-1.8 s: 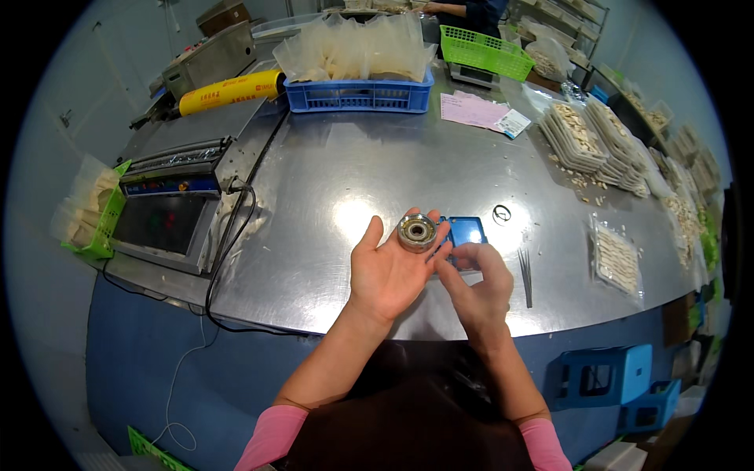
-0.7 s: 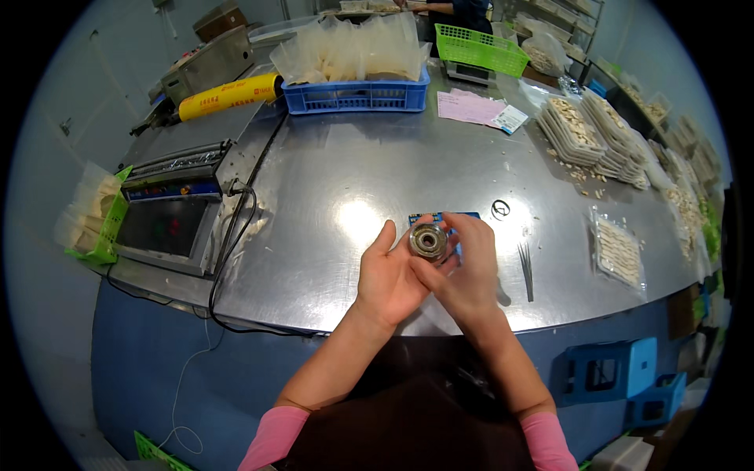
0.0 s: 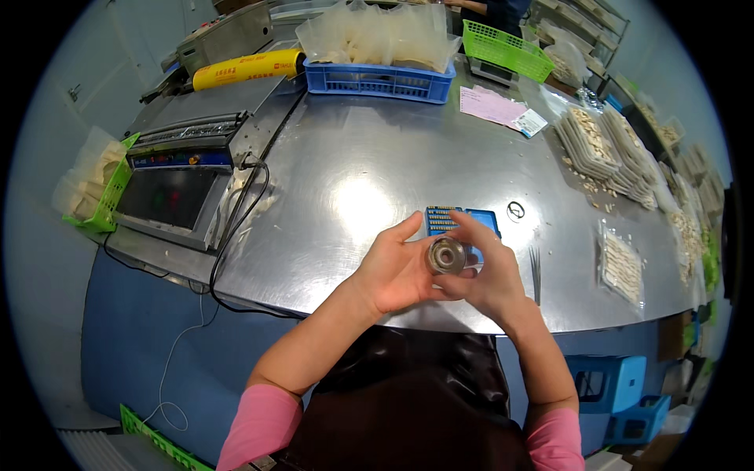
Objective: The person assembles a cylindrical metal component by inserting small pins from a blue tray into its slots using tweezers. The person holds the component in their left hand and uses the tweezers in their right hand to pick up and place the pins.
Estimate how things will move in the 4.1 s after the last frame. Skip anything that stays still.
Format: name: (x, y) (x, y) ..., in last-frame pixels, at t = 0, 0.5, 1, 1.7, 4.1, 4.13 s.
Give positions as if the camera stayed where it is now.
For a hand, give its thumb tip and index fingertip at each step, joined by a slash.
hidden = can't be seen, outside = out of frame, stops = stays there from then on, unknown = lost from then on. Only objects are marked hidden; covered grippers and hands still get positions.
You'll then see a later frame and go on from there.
cylindrical metal component: (445, 256) (436, 247) (445, 247) (405, 228) (422, 230) (425, 230)
metal tweezers: (535, 272) (535, 272) (535, 272) (537, 258) (467, 239) (472, 240)
left hand: (420, 214)/(467, 233) (401, 214)/(450, 222) (407, 220)/(458, 224) (374, 213)/(404, 210) (387, 209)/(432, 210) (390, 209)/(434, 210)
right hand: (442, 280)/(453, 219) (448, 270)/(466, 199) (444, 267)/(455, 202) (537, 265)/(547, 261) (483, 238)/(484, 228) (482, 238)/(485, 229)

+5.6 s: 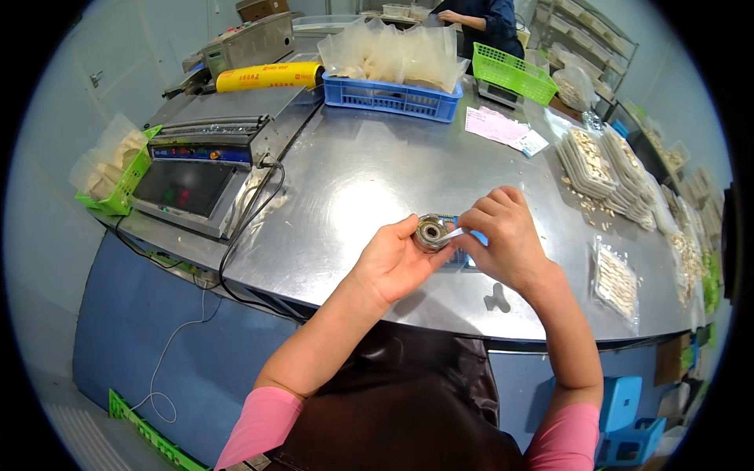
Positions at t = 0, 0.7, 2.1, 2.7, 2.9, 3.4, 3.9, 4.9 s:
cylindrical metal component: (431, 233) (430, 235) (415, 226) (416, 228) (416, 228) (415, 227) (413, 225) (406, 221)
metal tweezers: (454, 234) (450, 237) (430, 257) (430, 259) (430, 259) (433, 259) (449, 254) (473, 262)
left hand: (416, 214)/(440, 216) (415, 217)/(438, 218) (387, 215)/(419, 209) (389, 216)/(420, 211) (388, 217)/(419, 211) (390, 216)/(418, 210) (390, 213)/(416, 208) (382, 209)/(409, 204)
right hand: (462, 238)/(468, 231) (459, 240)/(463, 231) (436, 267)/(444, 277) unknown

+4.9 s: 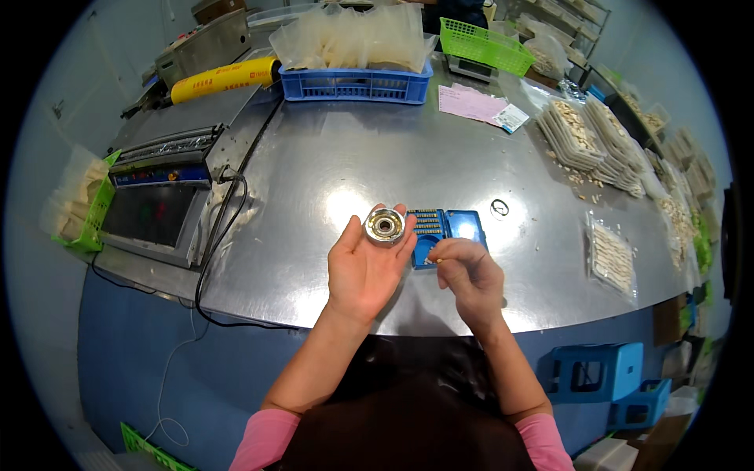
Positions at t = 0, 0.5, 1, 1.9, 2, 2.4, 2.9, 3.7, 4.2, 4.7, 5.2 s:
cylindrical metal component: (384, 225) (382, 226) (376, 226) (358, 225) (357, 225) (359, 225) (359, 225) (359, 225) (362, 220) (368, 218) (368, 219)
metal tweezers: (463, 264) (479, 268) (482, 259) (434, 198) (433, 198) (427, 202) (418, 204) (425, 206) (538, 258) stops
right hand: (442, 261)/(440, 256) (456, 244)/(447, 234) (454, 238)/(451, 231) (428, 211)/(430, 208) (428, 212)/(430, 209) (427, 212)/(428, 212) (432, 213)/(428, 212) (439, 213)/(433, 203) (535, 264)/(540, 253) (475, 230)/(462, 217) (465, 226)/(459, 218)

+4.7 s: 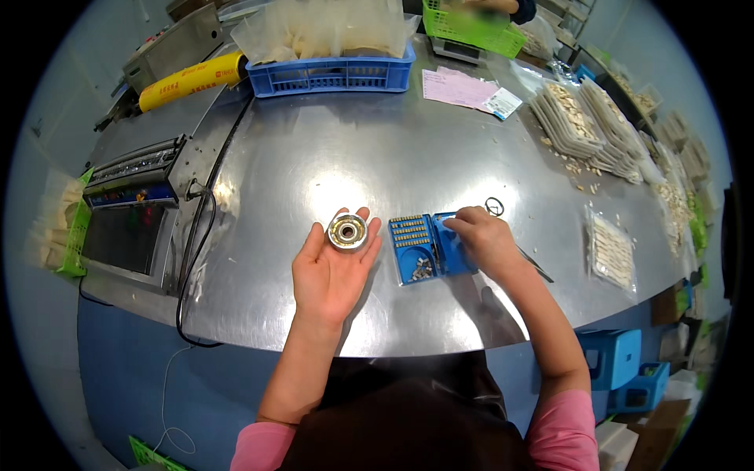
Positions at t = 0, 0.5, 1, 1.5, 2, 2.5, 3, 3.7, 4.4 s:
cylindrical metal component: (346, 231) (347, 232) (357, 232) (386, 241) (391, 247) (391, 246) (389, 245) (414, 243) (408, 242)
left hand: (318, 225)/(348, 209) (319, 225)/(349, 209) (326, 226)/(358, 210) (349, 231)/(389, 216) (353, 234)/(393, 223) (355, 233)/(392, 222) (353, 231)/(392, 222) (366, 222)/(432, 223) (361, 220)/(424, 222)
right hand: (467, 233)/(452, 219) (456, 228)/(449, 220) (454, 249)/(452, 246) (417, 285)/(416, 275) (412, 280)/(416, 278) (408, 274)/(413, 272) (410, 269)/(421, 258) (435, 278)/(456, 253) (510, 255)/(524, 240)

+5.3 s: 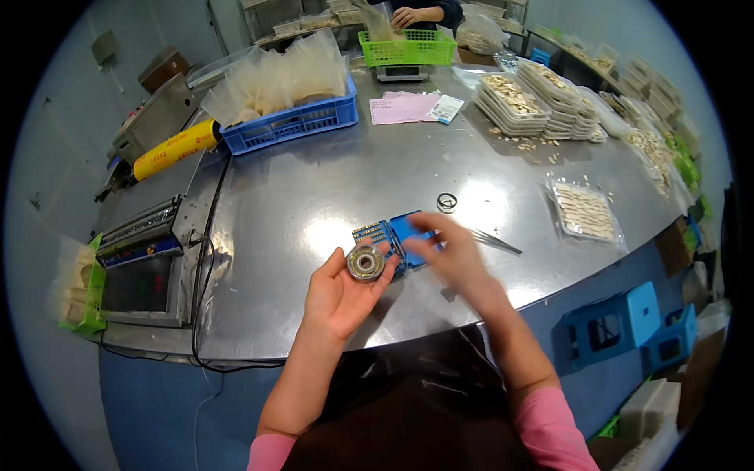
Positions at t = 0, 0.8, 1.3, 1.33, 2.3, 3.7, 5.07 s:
cylindrical metal component: (365, 263) (356, 253) (354, 258) (353, 258) (371, 259) (380, 271) (373, 277)
dark-rimmed metal ring: (447, 201) (372, 225) (351, 257) (351, 257) (372, 258) hidden hidden
flat gray metal key wrench: (450, 292) (450, 292) (450, 292) (450, 292) (450, 292) (463, 285) (358, 271)
left hand: (340, 248)/(369, 238) (339, 244)/(359, 235) (339, 248)/(365, 236) (337, 249)/(363, 237) (356, 241)/(376, 238) (375, 251)/(387, 254) (358, 262)/(379, 255)
right hand: (410, 243)/(413, 218) (390, 242)/(383, 235) (361, 275)/(353, 249) (360, 277)/(353, 251) (400, 247)/(404, 228) (464, 280)/(472, 278) (371, 260)/(375, 253)

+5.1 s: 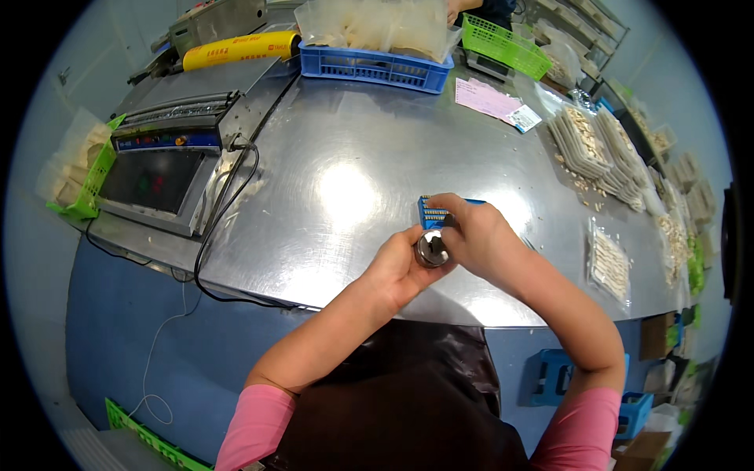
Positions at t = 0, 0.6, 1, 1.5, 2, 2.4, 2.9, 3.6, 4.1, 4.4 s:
flat gray metal key wrench: (443, 239) (434, 237) (440, 228) (421, 234) (424, 238) (427, 242) (424, 244) (447, 241) (440, 240) (430, 243)
right hand: (444, 231)/(447, 225) (440, 248)/(443, 238) (436, 230)/(442, 219) (438, 261)/(420, 221) (443, 253)/(423, 234) (441, 266)/(422, 241) (438, 263)/(425, 235) (441, 228)/(451, 239) (435, 234)/(437, 223) (440, 274)/(431, 226)

